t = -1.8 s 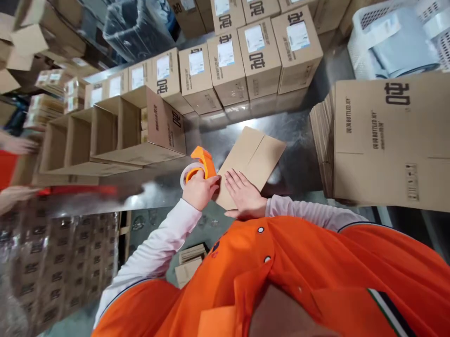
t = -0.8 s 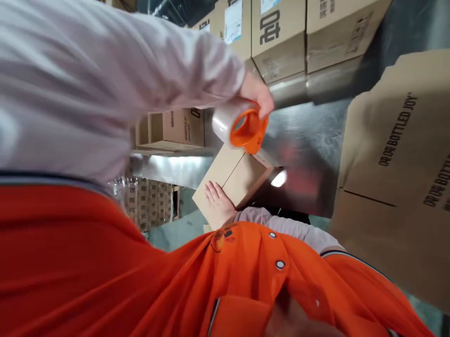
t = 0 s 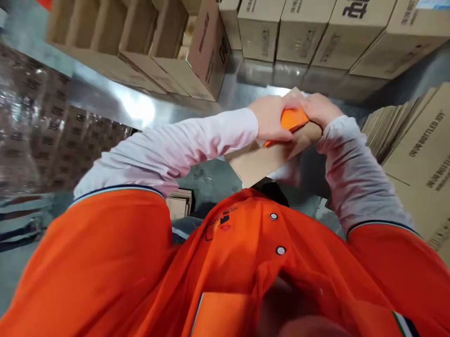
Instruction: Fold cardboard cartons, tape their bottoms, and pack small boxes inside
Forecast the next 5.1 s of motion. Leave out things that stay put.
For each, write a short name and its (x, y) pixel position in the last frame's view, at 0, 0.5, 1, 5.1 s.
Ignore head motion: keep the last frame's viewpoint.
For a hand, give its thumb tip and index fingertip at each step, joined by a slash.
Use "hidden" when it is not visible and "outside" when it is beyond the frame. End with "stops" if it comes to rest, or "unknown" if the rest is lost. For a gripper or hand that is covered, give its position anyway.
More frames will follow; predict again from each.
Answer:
orange tape dispenser: (290, 123) (204, 195) (201, 194) hidden
brown cardboard carton: (271, 150) (286, 141) hidden (201, 50)
left hand: (284, 139)/(295, 113) (201, 206)/(210, 185) (209, 193)/(216, 183) unknown

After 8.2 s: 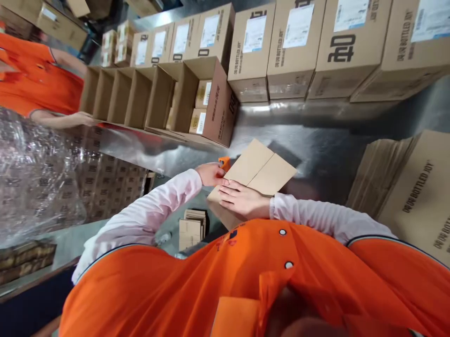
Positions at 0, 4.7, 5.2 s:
orange tape dispenser: (223, 165) (300, 215) (260, 203)
brown cardboard carton: (253, 180) (220, 100) (220, 100)
brown cardboard carton: (420, 197) (420, 192) (328, 136)
left hand: (228, 182)/(219, 184) (294, 230)/(302, 205) (318, 186)/(304, 173)
right hand: (232, 210)/(220, 202) outside (316, 232)/(321, 221)

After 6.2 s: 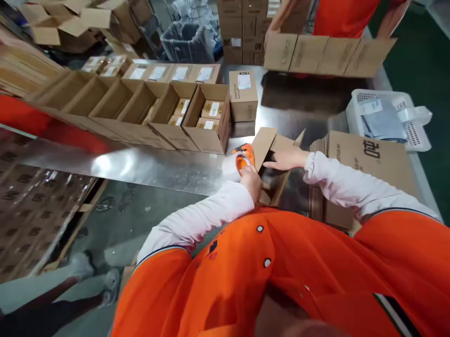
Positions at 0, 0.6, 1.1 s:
orange tape dispenser: (241, 160) (222, 157) (255, 131)
brown cardboard carton: (276, 164) (267, 171) (265, 170)
left hand: (250, 173)/(247, 169) (236, 178)/(237, 165) (256, 153)/(258, 134)

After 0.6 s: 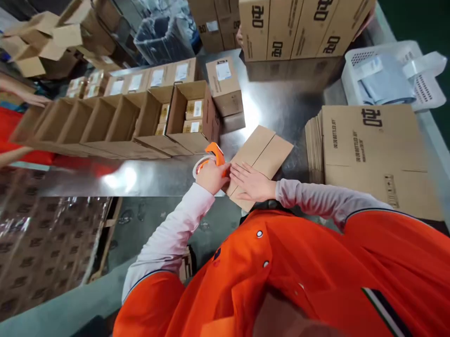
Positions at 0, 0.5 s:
orange tape dispenser: (210, 160) (237, 126)
left hand: (227, 178)/(227, 165) (241, 150)/(241, 129)
right hand: (235, 200)/(229, 176) (229, 208)/(224, 174)

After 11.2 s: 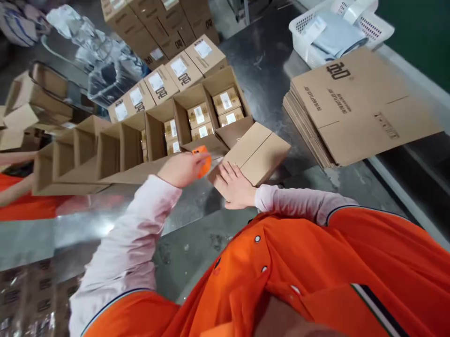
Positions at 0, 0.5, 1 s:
orange tape dispenser: (199, 161) (224, 141) (251, 121)
brown cardboard carton: (252, 161) (240, 167) (242, 170)
right hand: (224, 205)/(217, 177) (213, 191)/(205, 184) (216, 198)/(206, 184)

